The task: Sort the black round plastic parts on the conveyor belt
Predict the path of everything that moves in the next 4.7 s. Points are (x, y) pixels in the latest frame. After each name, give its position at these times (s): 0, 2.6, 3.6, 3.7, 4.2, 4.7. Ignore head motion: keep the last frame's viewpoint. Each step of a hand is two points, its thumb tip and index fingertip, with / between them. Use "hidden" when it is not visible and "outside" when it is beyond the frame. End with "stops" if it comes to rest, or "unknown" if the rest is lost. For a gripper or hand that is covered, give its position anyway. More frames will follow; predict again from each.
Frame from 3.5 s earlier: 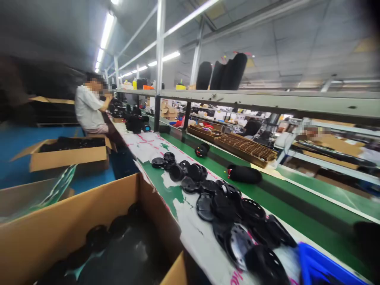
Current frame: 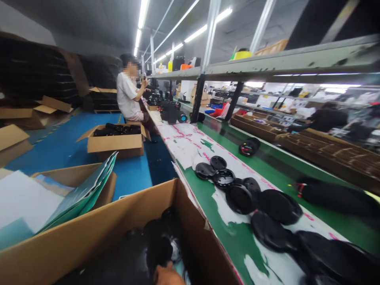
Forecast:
black round plastic cap: (204, 170) (204, 170) (204, 168) (206, 168) (214, 168) (221, 168)
black round plastic cap: (224, 179) (224, 179) (220, 171) (220, 171) (231, 172) (263, 167)

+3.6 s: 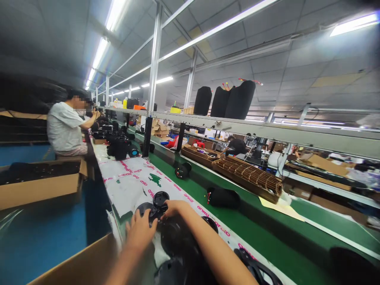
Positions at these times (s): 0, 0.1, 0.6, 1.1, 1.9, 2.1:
black round plastic cap: (144, 211) (146, 210) (154, 208) (162, 206) (159, 198) (187, 203)
black round plastic cap: (159, 211) (160, 210) (169, 209) (189, 199) hidden hidden
left hand: (153, 218)/(149, 210) (154, 217)/(151, 210) (163, 214)/(158, 211) (166, 212)/(165, 215) (161, 204)/(158, 195) (186, 222)/(183, 204)
right hand: (161, 215)/(163, 207) (161, 215)/(163, 209) (172, 213)/(172, 205) (187, 198)/(186, 187) outside outside

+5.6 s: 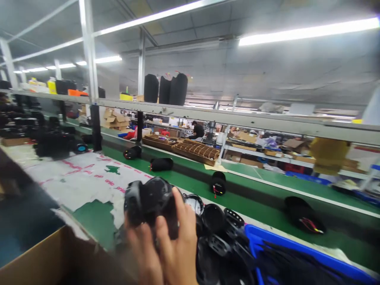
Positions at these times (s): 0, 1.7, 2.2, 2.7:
bunch of black round plastic parts: (151, 206) (203, 209) (210, 229) (210, 229)
left hand: (160, 223)/(146, 207) (196, 195)/(184, 183) (200, 208)/(188, 193) (196, 228)/(191, 204)

